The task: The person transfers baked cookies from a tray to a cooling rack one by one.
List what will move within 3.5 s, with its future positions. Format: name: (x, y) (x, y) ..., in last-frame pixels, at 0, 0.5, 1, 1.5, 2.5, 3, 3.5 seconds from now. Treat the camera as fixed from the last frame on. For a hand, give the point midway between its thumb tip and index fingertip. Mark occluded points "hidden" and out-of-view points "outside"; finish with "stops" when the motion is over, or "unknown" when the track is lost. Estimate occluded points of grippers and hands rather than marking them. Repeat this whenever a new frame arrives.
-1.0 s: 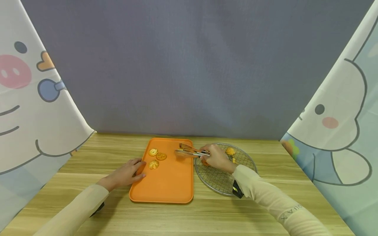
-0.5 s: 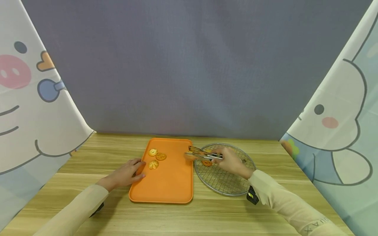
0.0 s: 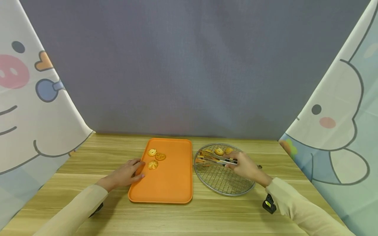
metal tongs: (218, 159) (225, 167) (227, 171) (227, 171) (214, 164) (197, 163) (187, 158)
plain round golden cookie: (203, 158) (208, 167) (210, 171) stops
right hand: (225, 165) (234, 172) (235, 176) (235, 176) (220, 169) (203, 167) (191, 162)

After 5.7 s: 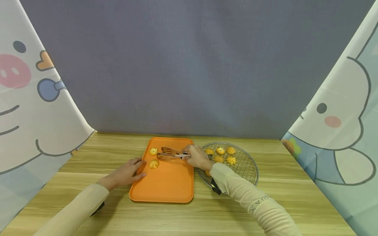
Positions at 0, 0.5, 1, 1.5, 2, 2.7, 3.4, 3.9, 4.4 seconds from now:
metal tongs: (177, 155) (176, 155) (176, 155) (179, 154) (186, 153) (205, 154) (224, 158) (235, 162) (240, 166)
brown chocolate chip cookie: (162, 155) (161, 155) (163, 154) (166, 153) (173, 152) (191, 154) (208, 156) (219, 160) (223, 165)
right hand: (180, 157) (179, 156) (180, 156) (184, 156) (191, 156) (212, 158) (233, 162) (243, 167) (249, 170)

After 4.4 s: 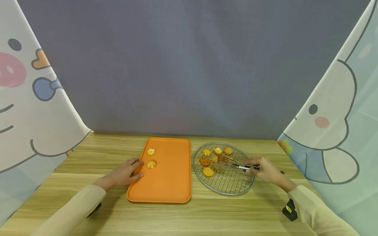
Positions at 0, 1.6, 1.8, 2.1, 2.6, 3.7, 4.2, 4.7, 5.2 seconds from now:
metal tongs: (237, 165) (237, 164) (231, 163) (221, 165) (204, 166) (177, 163) (169, 163) stops
right hand: (247, 170) (244, 170) (238, 169) (228, 169) (210, 169) (180, 166) (172, 166) stops

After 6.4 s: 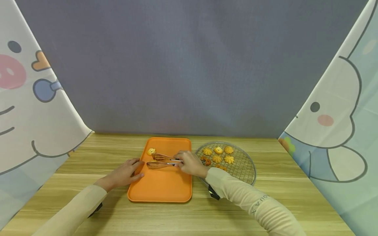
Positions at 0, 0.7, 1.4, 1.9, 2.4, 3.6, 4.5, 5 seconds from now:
metal tongs: (168, 162) (175, 159) (194, 157) (212, 157) (226, 157) (249, 166) stops
ridged yellow swirl cookie: (153, 163) (160, 161) (180, 156) (197, 156) (212, 156) (232, 165) (234, 168) (232, 169)
right hand: (171, 164) (179, 162) (200, 160) (218, 161) (234, 162) (259, 170) (261, 173) (259, 170)

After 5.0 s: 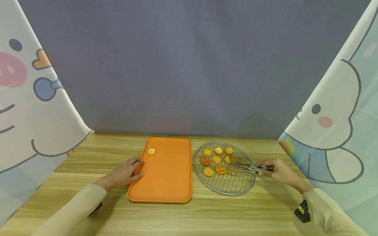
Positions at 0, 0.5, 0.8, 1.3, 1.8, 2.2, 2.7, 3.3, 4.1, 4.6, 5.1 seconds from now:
metal tongs: (252, 167) (235, 163) (224, 163) (208, 161) (193, 158) (185, 156) (175, 152) (168, 151) stops
right hand: (259, 172) (243, 168) (231, 167) (213, 166) (199, 161) (189, 159) (178, 156) (170, 154) (166, 153) stops

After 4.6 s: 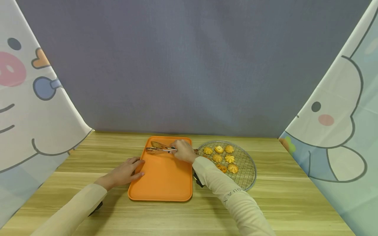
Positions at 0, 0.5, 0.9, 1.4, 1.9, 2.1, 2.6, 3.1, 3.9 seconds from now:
metal tongs: (165, 149) (166, 149) (165, 149) (166, 147) (167, 147) (169, 146) (176, 148) (184, 151) (204, 154)
pale yellow swirl cookie with dark center: (152, 149) (153, 148) (153, 148) (153, 147) (155, 146) (157, 145) (163, 147) (171, 149) (190, 153)
right hand: (167, 151) (167, 151) (166, 151) (167, 150) (169, 150) (171, 150) (180, 151) (189, 153) (209, 157)

